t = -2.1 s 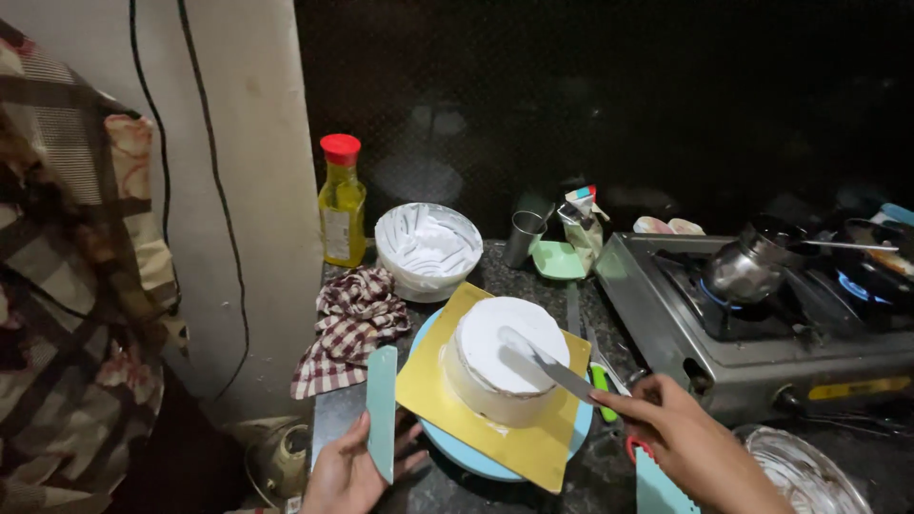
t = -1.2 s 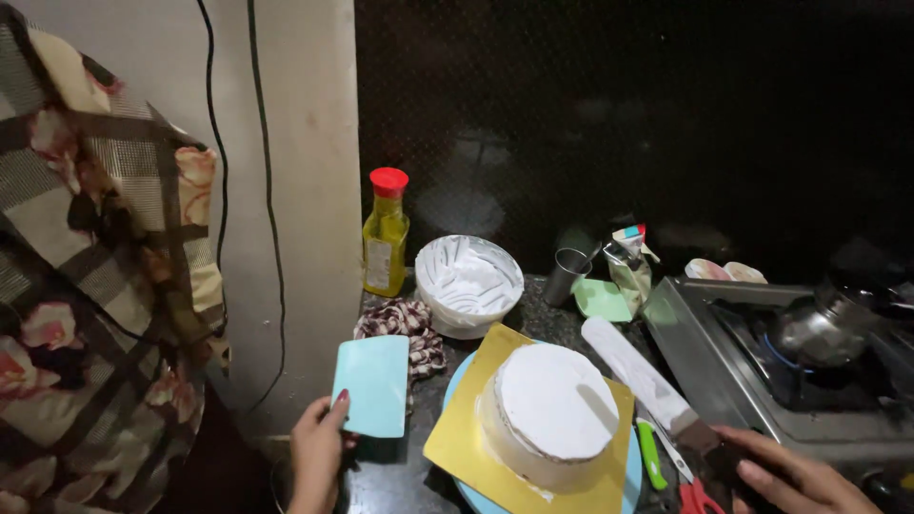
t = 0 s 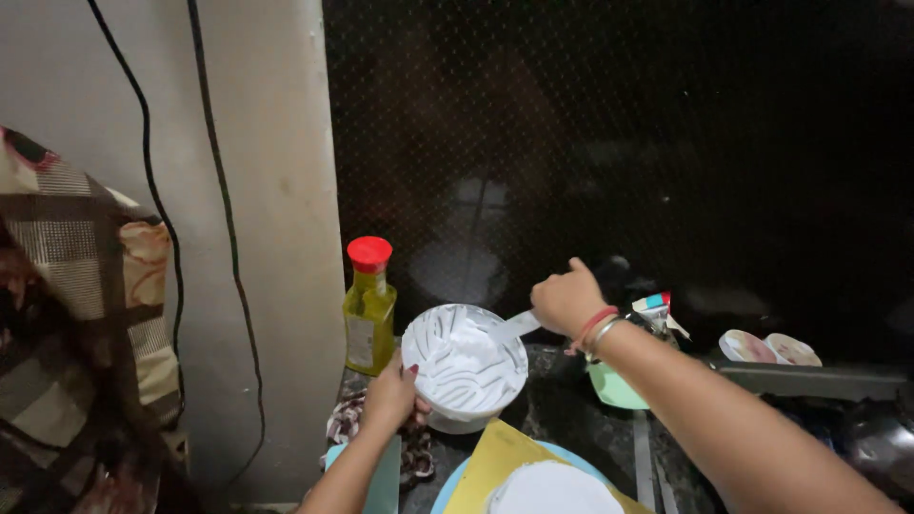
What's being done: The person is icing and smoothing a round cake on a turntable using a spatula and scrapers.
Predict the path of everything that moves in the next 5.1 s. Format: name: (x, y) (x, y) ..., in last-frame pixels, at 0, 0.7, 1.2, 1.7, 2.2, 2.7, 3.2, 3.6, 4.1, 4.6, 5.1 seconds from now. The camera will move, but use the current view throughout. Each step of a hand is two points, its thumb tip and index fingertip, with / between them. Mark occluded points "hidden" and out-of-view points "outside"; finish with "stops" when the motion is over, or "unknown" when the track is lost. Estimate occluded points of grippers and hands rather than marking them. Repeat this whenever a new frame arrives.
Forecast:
metal icing spatula with black handle: (528, 321) (501, 340) (517, 336) (551, 344) outside outside outside outside outside outside outside
white iced cake on gold board: (550, 495) (550, 495) (550, 495) (550, 495) (550, 495) (569, 506) outside outside outside outside outside
light blue cake turntable: (531, 503) (531, 503) (531, 503) (531, 503) (531, 503) outside outside outside outside outside outside
left hand: (414, 364)/(397, 345) (418, 368)/(410, 343) (416, 364)/(410, 339) (344, 470)/(351, 465) outside outside outside outside outside outside outside
right hand: (544, 305)/(550, 311) (514, 346)/(498, 349) (523, 341)/(514, 337) (576, 345)/(559, 347) outside outside outside outside outside outside outside

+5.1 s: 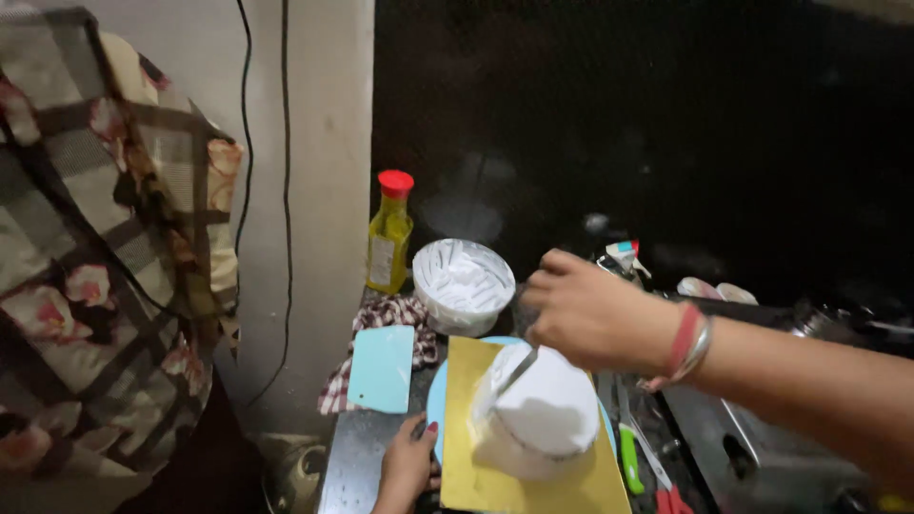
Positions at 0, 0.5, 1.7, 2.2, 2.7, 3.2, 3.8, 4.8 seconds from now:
metal icing spatula with black handle: (526, 360) (495, 272) (531, 291) (516, 350) (509, 341) (503, 346) (524, 376) (570, 282)
white iced cake on gold board: (536, 414) (531, 396) (531, 396) (537, 412) (533, 411) (533, 412) (531, 424) (521, 409)
light blue cake turntable: (523, 437) (518, 409) (518, 409) (526, 435) (524, 438) (523, 438) (523, 444) (511, 417)
left hand: (435, 425)/(431, 417) (430, 330)/(418, 327) (404, 387)/(421, 396) (445, 441)/(456, 448) (438, 434)/(447, 438) (436, 433)/(441, 433) (433, 417)/(431, 416) (419, 314)/(405, 308)
right hand: (560, 349)/(550, 345) (507, 270)/(510, 269) (563, 275)/(534, 282) (538, 361)/(545, 348) (524, 351)/(536, 336) (516, 343)/(537, 341) (543, 386)/(551, 361) (590, 279)/(588, 290)

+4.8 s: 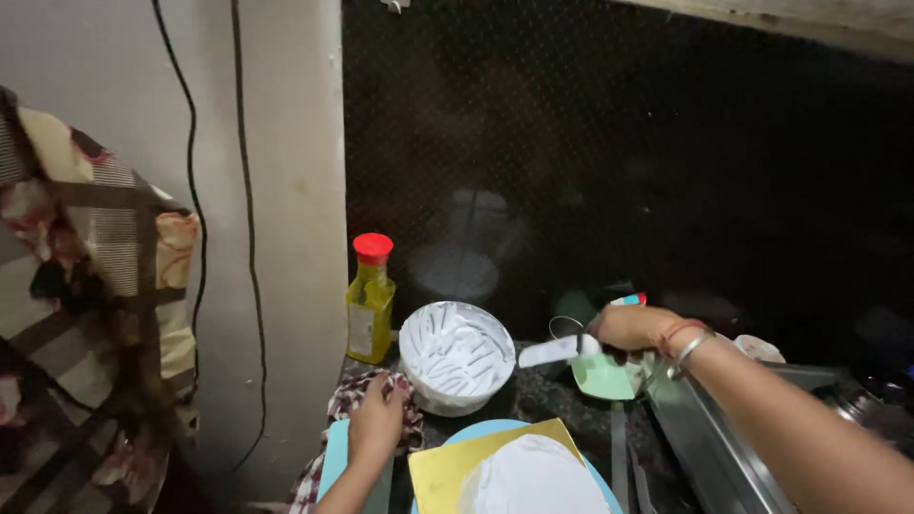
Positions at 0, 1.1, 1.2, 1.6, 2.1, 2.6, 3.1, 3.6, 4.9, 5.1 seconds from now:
metal icing spatula with black handle: (577, 346) (515, 352) (499, 362) (494, 353) (524, 411) (478, 460) (461, 468) (460, 456) (508, 300) (495, 308)
white iced cake on gold board: (528, 483) (528, 483) (528, 483) (528, 483) (528, 483) (515, 496) (517, 502) (521, 503) (521, 463) (521, 463)
light blue cake turntable: (514, 493) (514, 493) (514, 493) (514, 493) (514, 493) outside outside outside (501, 465) (501, 465)
left hand: (403, 386)/(388, 376) (420, 349)/(416, 351) (418, 348)/(419, 359) (388, 344)/(400, 365) (363, 512)/(374, 511) (405, 506)/(423, 503) outside/(413, 506) outside/(408, 502) (409, 365)/(393, 355) (425, 357)/(399, 338)
right hand: (600, 344)/(597, 355) (535, 349)/(527, 347) (521, 363)/(505, 363) (510, 354)/(496, 349) (569, 389)/(530, 401) (509, 496)/(524, 463) (490, 486)/(499, 452) (489, 479)/(493, 445) (524, 289)/(528, 293) (508, 298)/(514, 302)

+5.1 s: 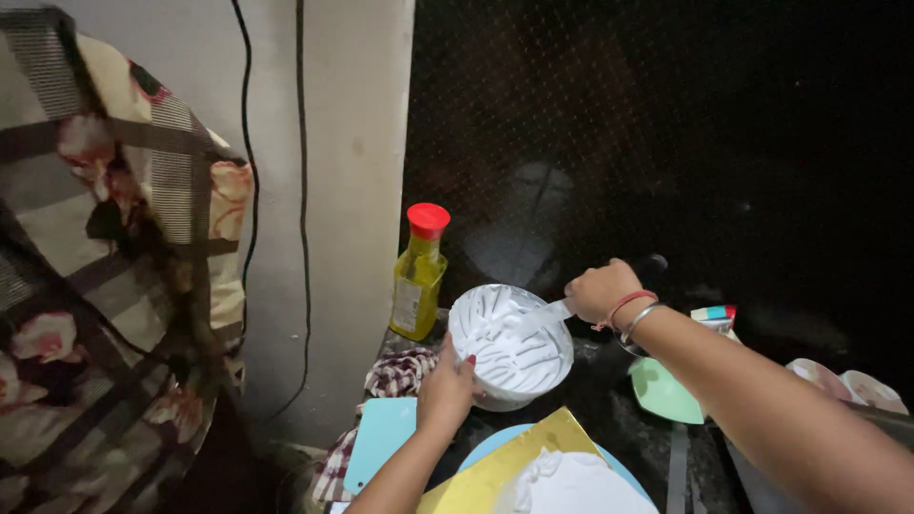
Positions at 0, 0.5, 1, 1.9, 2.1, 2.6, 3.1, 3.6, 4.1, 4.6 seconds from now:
metal icing spatula with black handle: (557, 311) (544, 335) (579, 378) outside (505, 481) (511, 496) outside (591, 307) (561, 325) (577, 357)
white iced cake on gold board: (571, 490) (571, 490) (571, 490) outside outside outside outside (577, 497) stops
light blue cake turntable: (554, 498) (554, 498) (554, 498) outside outside outside outside (552, 486) stops
left hand: (472, 359)/(445, 331) (459, 365)/(451, 323) (380, 438)/(374, 422) outside outside outside (448, 487)/(447, 478) (464, 359)/(448, 342) (462, 350)/(463, 324) (441, 367)/(433, 347)
right hand: (574, 302)/(580, 307) (559, 332)/(541, 334) (618, 364)/(597, 364) outside (550, 513)/(566, 483) outside/(572, 499) outside (610, 303)/(605, 298) (576, 325)/(563, 324) (596, 353)/(581, 362)

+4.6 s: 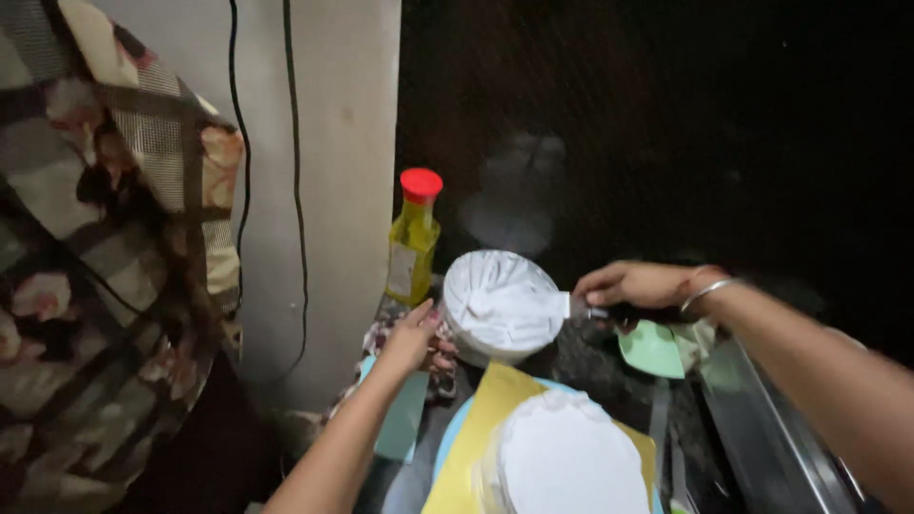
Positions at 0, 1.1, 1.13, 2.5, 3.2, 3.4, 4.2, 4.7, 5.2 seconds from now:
metal icing spatula with black handle: (568, 306) (513, 443) (508, 427) (600, 307) (577, 285) (566, 308) (552, 306) (565, 299) (552, 294)
white iced cake on gold board: (566, 463) (557, 471) (558, 470) (565, 434) stops
light blue cake turntable: (546, 480) (547, 485) (548, 484) (544, 449) stops
left hand: (436, 322)/(428, 305) (434, 467)/(434, 452) (434, 467)/(434, 451) (421, 420)/(415, 411) (459, 307)/(439, 291) (459, 308)/(450, 287) (456, 310)/(456, 278) (447, 282)/(454, 287) (454, 313)/(454, 279)
right hand: (587, 300)/(573, 311) (565, 481)/(567, 437) (554, 458)/(552, 413) (661, 316)/(609, 299) (587, 277)/(583, 276) (574, 302)/(565, 305) (560, 301)/(549, 300) (581, 295)/(567, 299) (561, 290)/(550, 288)

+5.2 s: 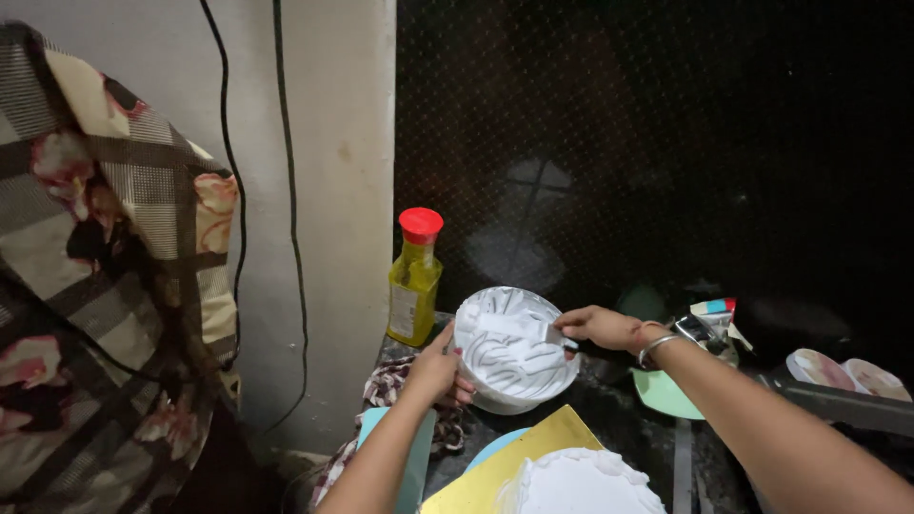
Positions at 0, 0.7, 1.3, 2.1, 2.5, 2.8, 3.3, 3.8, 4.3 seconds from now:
metal icing spatula with black handle: (554, 334) (573, 338) outside outside outside (542, 482) outside outside outside
white iced cake on gold board: (583, 488) (583, 488) (571, 499) (573, 498) (572, 500) (579, 495) (572, 505) (565, 482) (555, 472)
light blue cake turntable: (558, 500) (558, 500) outside outside outside outside outside (543, 513) (533, 501)
left hand: (453, 358)/(452, 322) (431, 353)/(435, 344) outside/(446, 512) outside outside/(447, 509) outside/(445, 509) outside/(445, 502) outside outside
right hand: (563, 330)/(551, 327) (610, 336)/(587, 336) outside/(596, 509) outside/(584, 504) outside outside/(609, 510) outside outside outside

